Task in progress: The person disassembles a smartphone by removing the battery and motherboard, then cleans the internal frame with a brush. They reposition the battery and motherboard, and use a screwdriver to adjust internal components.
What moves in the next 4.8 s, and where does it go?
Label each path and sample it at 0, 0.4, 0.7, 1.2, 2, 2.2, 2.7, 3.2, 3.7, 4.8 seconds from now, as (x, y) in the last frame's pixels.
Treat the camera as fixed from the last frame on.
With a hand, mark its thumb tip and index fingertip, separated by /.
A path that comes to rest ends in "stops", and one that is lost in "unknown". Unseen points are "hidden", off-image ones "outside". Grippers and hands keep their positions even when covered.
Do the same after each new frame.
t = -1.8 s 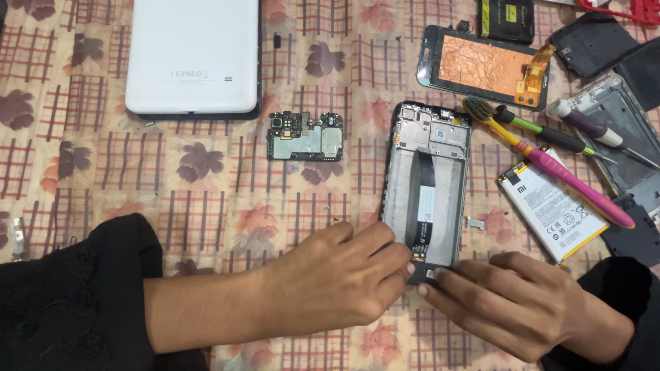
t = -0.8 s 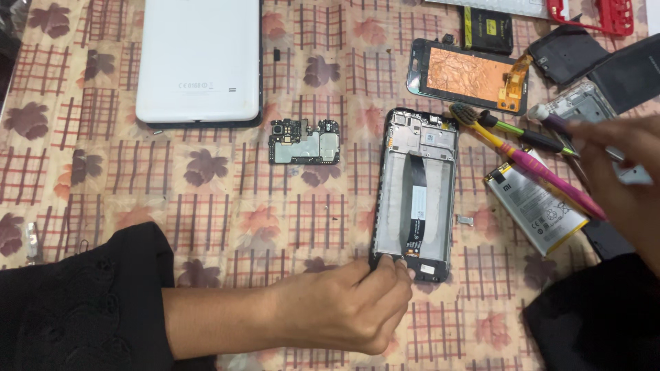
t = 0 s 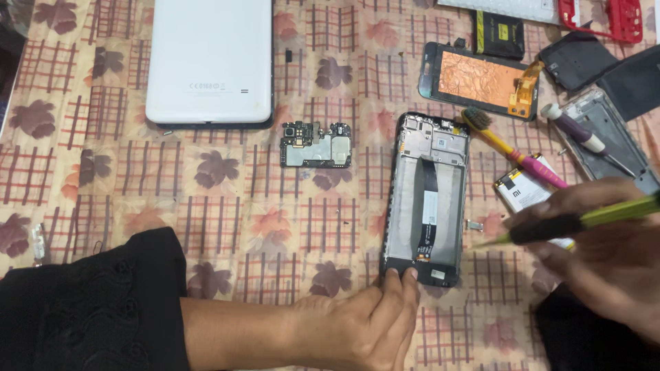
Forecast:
green and black screwdriver: (583, 221) (483, 273) (486, 282) (483, 276) (497, 272) (494, 257) (468, 275) (486, 238) (478, 255) (562, 282)
left hand: (393, 315)/(399, 277) (398, 314)/(401, 283) (397, 307)/(402, 274) (399, 304)/(406, 272) (404, 307)/(406, 273) (402, 308)/(406, 271) (398, 315)/(402, 283) (288, 174)/(301, 199) (304, 205)/(319, 208) (417, 252)/(420, 254)
right hand: (545, 248)/(556, 205) (502, 289)/(454, 253) (538, 305)/(458, 269) (538, 305)/(460, 271) (504, 300)/(463, 263) (510, 277)/(449, 247) (463, 288)/(461, 275) (450, 268)/(503, 208) (438, 273)/(502, 235) (631, 290)/(517, 257)

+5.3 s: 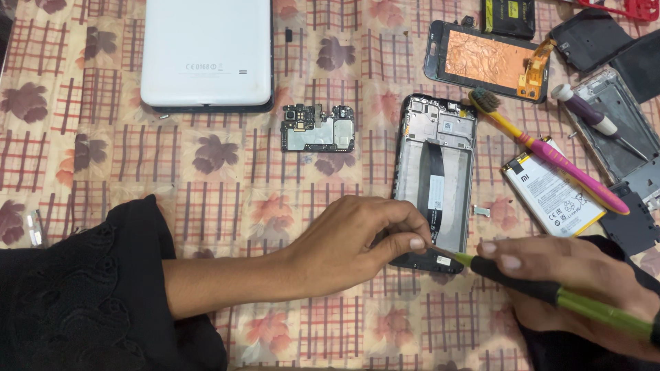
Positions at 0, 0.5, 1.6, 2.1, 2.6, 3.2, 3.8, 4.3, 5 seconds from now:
green and black screwdriver: (552, 294) (543, 292) (515, 311) (498, 301) (496, 302) (501, 276) (517, 287) (515, 276) (570, 281)
left hand: (419, 246)/(419, 246) (426, 249)/(431, 230) (436, 258)/(441, 234) (349, 205)/(358, 188) (306, 201)/(324, 197) (380, 232)/(405, 218) (422, 229)/(422, 215) (424, 235)/(432, 209) (423, 248)/(442, 216)
right hand: (510, 302)/(522, 273) (496, 290)/(506, 253) (473, 318)/(464, 271) (540, 311)/(456, 275) (544, 308)/(465, 270) (529, 301)/(459, 259) (496, 310)/(456, 256) (534, 307)/(463, 266) (510, 293)/(539, 263)

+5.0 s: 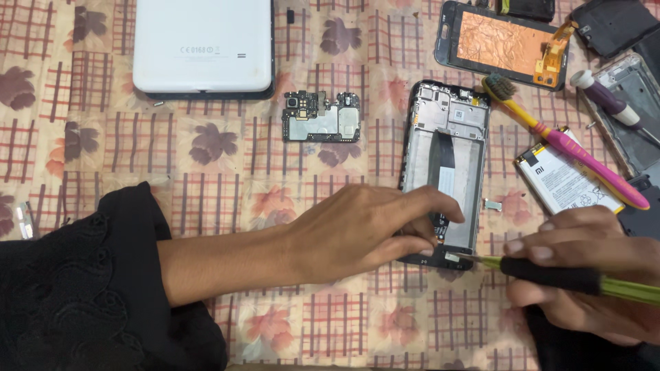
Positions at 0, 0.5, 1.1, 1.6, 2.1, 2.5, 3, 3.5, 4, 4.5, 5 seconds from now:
green and black screwdriver: (583, 280) (561, 295) (563, 306) (564, 312) (565, 321) (568, 299) (544, 308) (541, 288) (529, 267) (520, 276) (568, 242)
left hand: (431, 245)/(451, 213) (432, 261)/(457, 226) (428, 255)/(455, 223) (424, 254)/(455, 226) (420, 262)/(456, 226) (421, 263)/(444, 229) (421, 260)/(443, 231) (419, 273)/(418, 237) (418, 270)/(411, 243) (397, 181)/(399, 144) (279, 132)/(302, 81)
right hand: (519, 291)/(551, 261) (507, 306)/(525, 264) (509, 316)/(530, 271) (507, 322)/(521, 281) (506, 311)/(514, 294) (515, 285)/(512, 268) (509, 304)/(480, 278) (580, 309)/(481, 260) (499, 288)/(493, 263) (496, 298)/(474, 261) (540, 238)/(542, 225)

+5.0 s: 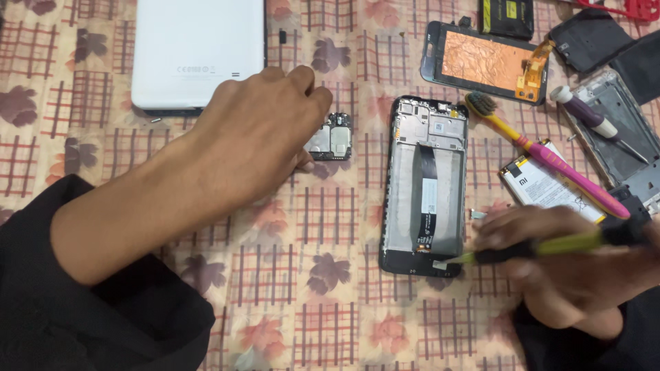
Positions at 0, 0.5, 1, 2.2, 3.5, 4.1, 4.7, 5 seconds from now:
green and black screwdriver: (552, 245) (632, 143) (616, 132) hidden (469, 155) (468, 163) (471, 163) (470, 169)
white Mi phone battery: (549, 188) (549, 188) (549, 188) (573, 151) (424, 208) (424, 213) (416, 211) (416, 211)
phone motherboard: (326, 137) (326, 137) (326, 137) (326, 137) (330, 148) (402, 134) (436, 141) (437, 140)
left hand: (279, 143)/(301, 96) (302, 159)/(312, 104) (393, 269)/(385, 213) (401, 271)/(399, 258) (302, 179)/(310, 97) (380, 151)/(375, 98) (405, 159)/(409, 115) (412, 152)/(413, 114)
right hand: (526, 243)/(527, 230) (574, 180)/(601, 132) (566, 152)/(604, 115) (599, 113)/(621, 83) (433, 193)/(450, 145) (430, 195)/(455, 152) (431, 194)/(470, 150) (427, 194)/(472, 153)

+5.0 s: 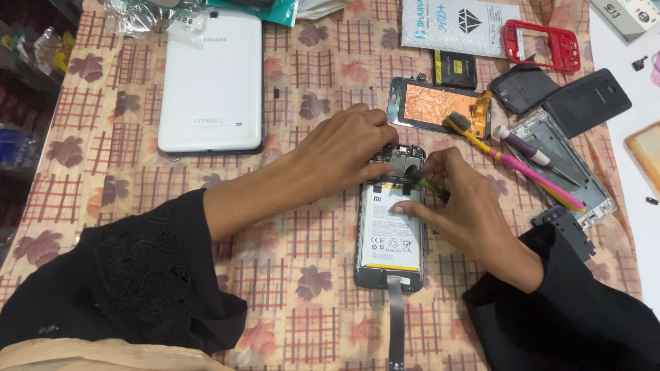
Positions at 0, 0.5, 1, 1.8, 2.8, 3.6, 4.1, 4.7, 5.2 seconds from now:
green and black screwdriver: (431, 187) (427, 189) (425, 191) (431, 193) (460, 188) (466, 188) (464, 189) (459, 191) (444, 220)
black ribbon flex cable: (397, 323) (397, 323) (397, 323) (397, 323) (397, 323) (397, 323) (390, 230) (388, 224) (394, 224)
left hand: (383, 174)/(382, 143) (387, 170)/(393, 149) (386, 167)/(398, 155) (386, 164)/(406, 160) (396, 172)/(400, 161) (380, 194)/(424, 153) (402, 210)/(404, 203) (394, 189)/(397, 155) (393, 173)/(386, 162)
right hand: (397, 210)/(431, 173) (398, 209)/(422, 171) (398, 208)/(419, 176) (405, 203)/(416, 174) (452, 172)/(451, 165) (444, 169)/(461, 154) (441, 172)/(461, 154) (442, 181)/(457, 156) (424, 199)/(421, 190)

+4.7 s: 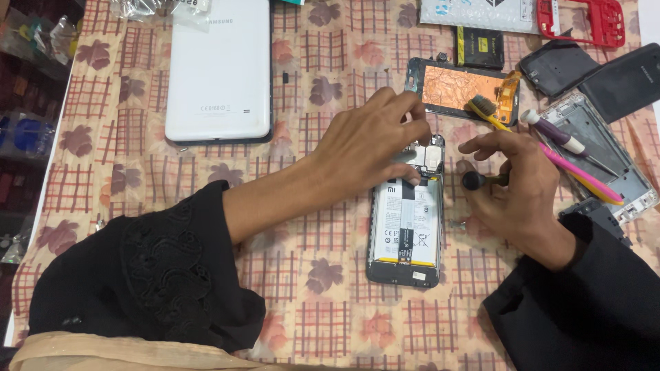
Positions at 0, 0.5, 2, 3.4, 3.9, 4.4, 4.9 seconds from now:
green and black screwdriver: (488, 180) (470, 213) (471, 222) stops
left hand: (414, 178)/(417, 141) (412, 161)/(405, 148) (405, 167)/(407, 149) (401, 178)/(399, 157) (411, 175)/(402, 155) stops
right hand: (468, 169)/(487, 141) (447, 189)/(445, 180) (422, 221)/(412, 207) stops

